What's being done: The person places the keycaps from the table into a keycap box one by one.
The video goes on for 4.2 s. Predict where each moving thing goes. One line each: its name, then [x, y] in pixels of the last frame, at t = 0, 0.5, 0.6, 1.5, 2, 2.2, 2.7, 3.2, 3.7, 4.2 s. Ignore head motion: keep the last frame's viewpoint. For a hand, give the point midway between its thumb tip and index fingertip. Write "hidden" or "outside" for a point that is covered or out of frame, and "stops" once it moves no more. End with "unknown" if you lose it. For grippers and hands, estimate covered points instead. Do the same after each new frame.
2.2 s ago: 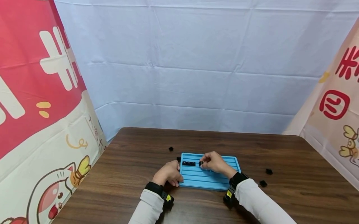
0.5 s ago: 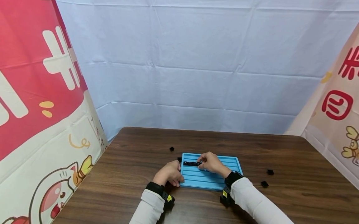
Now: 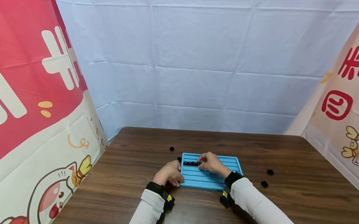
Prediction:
right hand: [202, 165] [203, 164] [203, 164] [211, 166] [214, 168] [220, 169] [232, 170] [244, 170] [251, 170] [257, 170]

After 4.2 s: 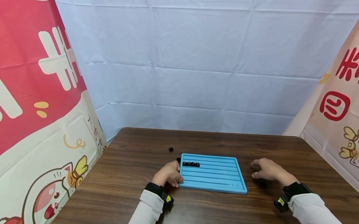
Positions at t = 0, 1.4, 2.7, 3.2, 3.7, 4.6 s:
black keycap: hidden [265, 171] [264, 173] [265, 169] [267, 165] [259, 164]
right hand: [256, 171] [266, 173] [269, 175] unknown

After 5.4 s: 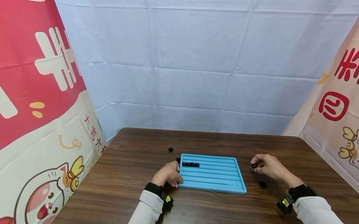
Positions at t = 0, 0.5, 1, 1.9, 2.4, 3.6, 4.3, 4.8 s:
black keycap: [254, 166] [253, 164] [251, 164] [248, 164] [247, 164] [240, 164] [231, 161] [224, 160]
right hand: [257, 168] [255, 166] [253, 163] [250, 166] [250, 165] [243, 164] [234, 162] [228, 160]

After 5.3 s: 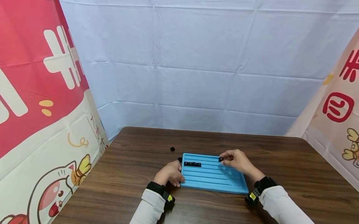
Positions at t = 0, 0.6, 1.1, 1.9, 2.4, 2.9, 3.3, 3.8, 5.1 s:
black keycap: [221, 159] [214, 158] [207, 162] [203, 165] stops
right hand: [225, 160] [219, 159] [213, 162] [209, 165] [208, 166] [207, 166] [207, 165] [207, 165] [214, 165]

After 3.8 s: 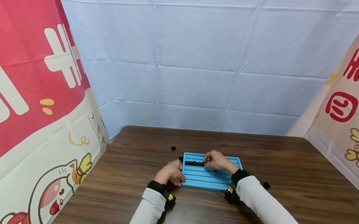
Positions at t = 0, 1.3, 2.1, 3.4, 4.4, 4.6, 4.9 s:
right hand: [208, 165] [215, 165] [226, 168] [245, 174] [259, 183] [261, 184] [266, 185]

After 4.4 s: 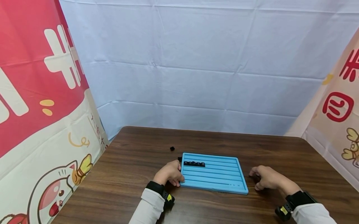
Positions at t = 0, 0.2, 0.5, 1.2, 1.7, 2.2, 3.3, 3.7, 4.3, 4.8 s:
black keycap: hidden hidden hidden hidden [257, 182] [256, 176] [247, 169] stops
right hand: [257, 182] [259, 183] [264, 185] [264, 186] [262, 183] [258, 176] [248, 171] stops

